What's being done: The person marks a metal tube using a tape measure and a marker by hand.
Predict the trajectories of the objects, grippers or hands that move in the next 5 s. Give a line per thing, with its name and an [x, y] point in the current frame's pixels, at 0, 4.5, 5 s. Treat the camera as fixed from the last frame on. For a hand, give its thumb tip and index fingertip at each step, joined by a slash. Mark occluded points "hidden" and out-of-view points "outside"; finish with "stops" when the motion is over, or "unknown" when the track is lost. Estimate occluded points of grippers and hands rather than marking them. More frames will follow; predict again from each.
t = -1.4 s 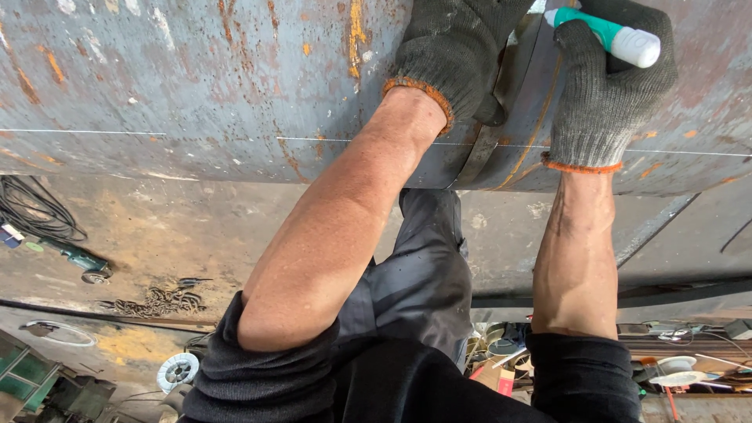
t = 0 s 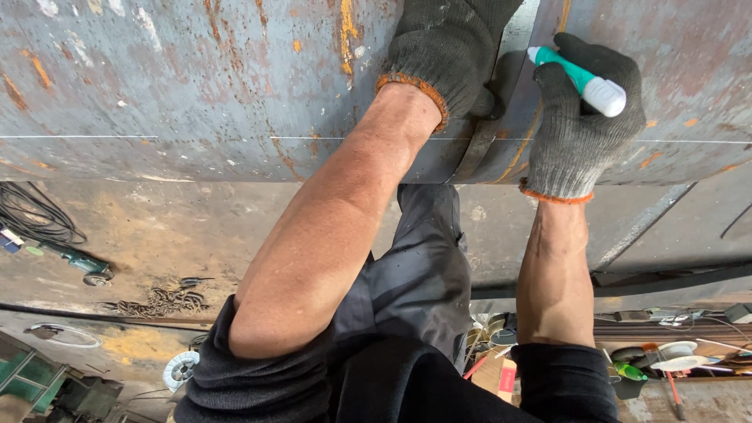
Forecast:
teal and white marker pen: [577, 79] [498, 220] [495, 223]
right hand: [547, 61]/[574, 43] [484, 206]/[505, 199] [482, 211]/[501, 204]

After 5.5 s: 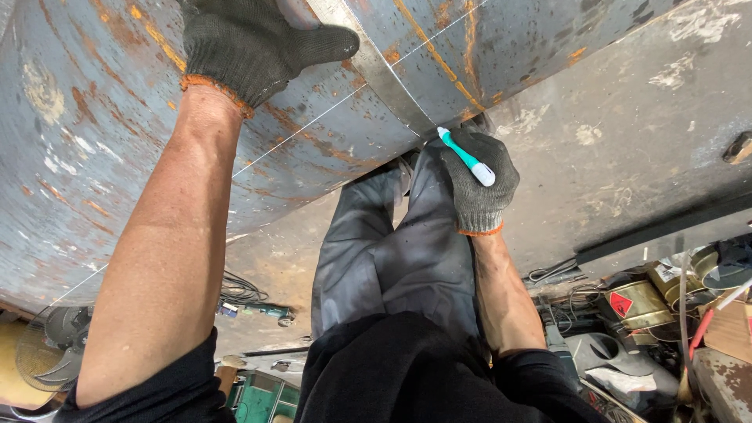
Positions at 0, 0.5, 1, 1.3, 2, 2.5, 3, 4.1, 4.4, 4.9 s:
teal and white marker pen: [466, 157] [469, 156] [484, 160] [491, 162] [469, 149] [472, 142] [471, 139] [477, 158] stops
flexible steel measuring strip: hidden [376, 69] [376, 70] [376, 71] [370, 79] [393, 98] [407, 114] [421, 122] [423, 124] [426, 127]
right hand: [446, 151]/[461, 134] [450, 150]/[466, 135] [463, 155]/[478, 141] [476, 152]/[483, 150] [448, 148]/[462, 142] [450, 140]/[468, 136] [450, 141]/[467, 134] [465, 163]/[468, 152] [457, 158]/[462, 153] [456, 161]/[463, 154]

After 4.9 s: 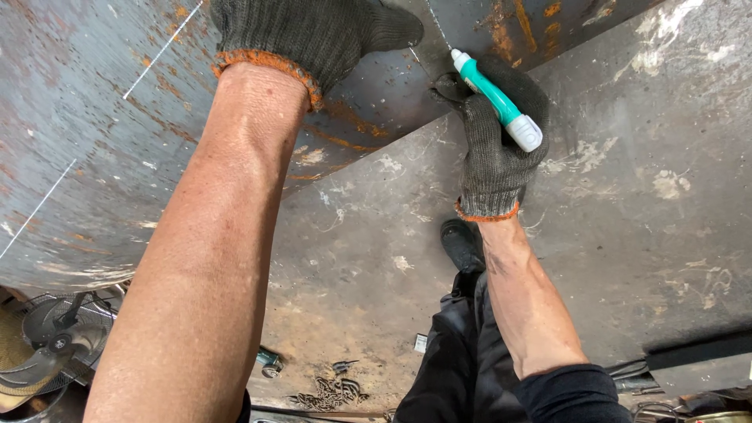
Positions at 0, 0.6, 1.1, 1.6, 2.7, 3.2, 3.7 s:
teal and white marker pen: [497, 100] [496, 113] [495, 111] [491, 109] [492, 117] [493, 117] [502, 125]
flexible steel measuring strip: [421, 31] [427, 39] [429, 34] [428, 36] [428, 42] [431, 47] [433, 51]
right hand: [469, 104]/[482, 91] [472, 112]/[491, 94] [474, 112]/[492, 97] [469, 112]/[488, 97] [472, 118]/[489, 109] [474, 119]/[490, 111] [490, 120]/[509, 106]

